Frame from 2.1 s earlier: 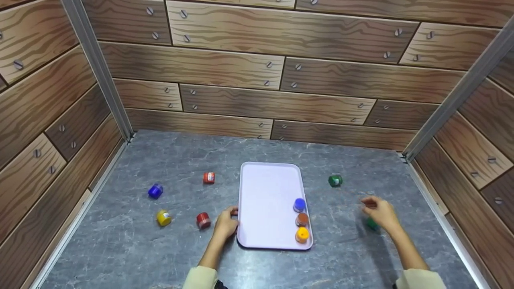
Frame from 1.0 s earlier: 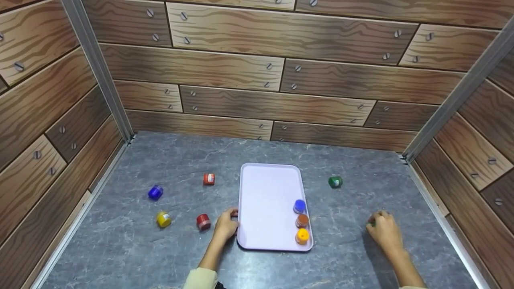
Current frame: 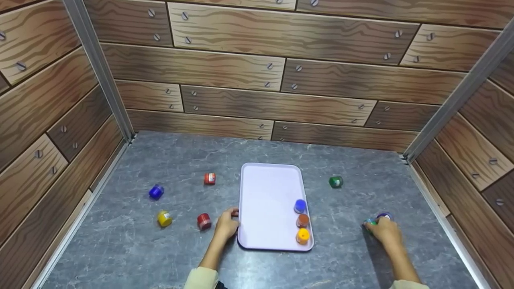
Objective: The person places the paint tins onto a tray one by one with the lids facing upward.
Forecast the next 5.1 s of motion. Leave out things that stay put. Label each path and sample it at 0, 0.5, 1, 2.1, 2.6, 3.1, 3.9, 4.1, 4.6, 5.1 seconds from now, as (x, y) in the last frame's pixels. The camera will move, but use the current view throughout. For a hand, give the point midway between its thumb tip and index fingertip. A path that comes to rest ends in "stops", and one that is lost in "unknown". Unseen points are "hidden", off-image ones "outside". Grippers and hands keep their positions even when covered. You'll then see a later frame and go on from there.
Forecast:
light green paint tin: (369, 224) (369, 223) (366, 217) (346, 203) (336, 199) (327, 196) (314, 189) (311, 188) (304, 190) (300, 193)
right hand: (375, 226) (374, 227) (370, 220) (350, 205) (340, 202) (330, 198) (318, 191) (316, 190) (310, 192) (307, 194)

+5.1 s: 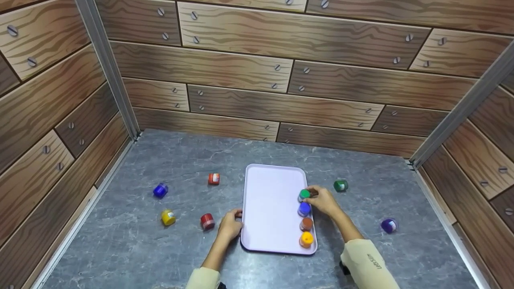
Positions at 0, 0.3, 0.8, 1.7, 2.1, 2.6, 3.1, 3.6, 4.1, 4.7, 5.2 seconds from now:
dark green paint tin: (341, 185) (341, 185) (341, 185) (338, 186) (340, 186) (344, 186) (341, 188) (341, 189) (338, 189) (327, 184) (319, 180)
right hand: (311, 197) (311, 198) (320, 195) (342, 188) (346, 188) (347, 188) (345, 191) (345, 191) (340, 191) (329, 187) (322, 184)

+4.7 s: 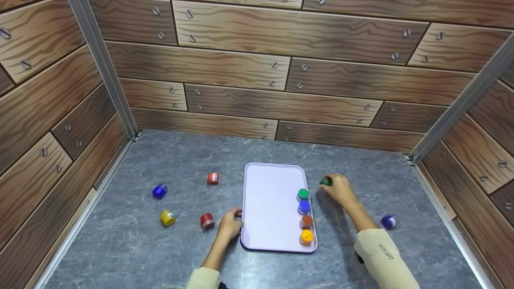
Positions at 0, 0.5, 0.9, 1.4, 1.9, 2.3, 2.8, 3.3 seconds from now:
dark green paint tin: (327, 181) (318, 178) (312, 177) (307, 179) (302, 182) stops
right hand: (329, 184) (321, 181) (316, 181) (312, 182) (309, 183) (308, 184) (312, 183) (343, 184)

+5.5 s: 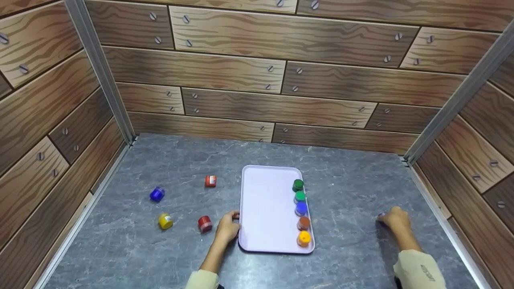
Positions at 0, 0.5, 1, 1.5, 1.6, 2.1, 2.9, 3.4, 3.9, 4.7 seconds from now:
purple paint tin: hidden (377, 210) (366, 201) (353, 194) (350, 193) (337, 187) (321, 178) (310, 171) (305, 170) (297, 173)

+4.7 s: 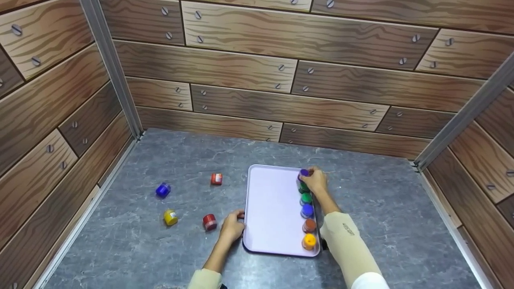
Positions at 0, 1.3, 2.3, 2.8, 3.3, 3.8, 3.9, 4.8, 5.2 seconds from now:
left hand: (252, 220) (252, 220) (252, 221) (252, 219) (228, 213) (221, 222) (221, 223) (225, 222) (226, 222)
right hand: (310, 177) (326, 191) (322, 217) stops

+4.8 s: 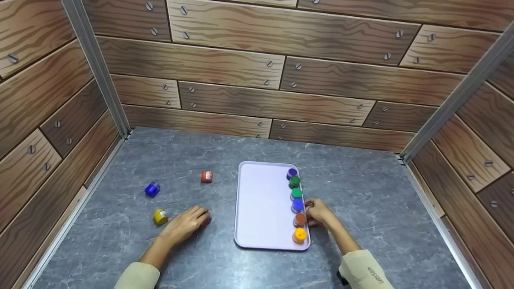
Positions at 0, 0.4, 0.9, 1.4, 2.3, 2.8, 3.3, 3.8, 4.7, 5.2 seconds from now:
dark red paint tin: (206, 218) (206, 218) (206, 218) (209, 215) (234, 219) (246, 223) (249, 230) stops
left hand: (216, 219) (217, 219) (217, 218) (220, 216) (244, 220) (256, 223) (257, 231) (258, 231) (226, 206) (193, 204)

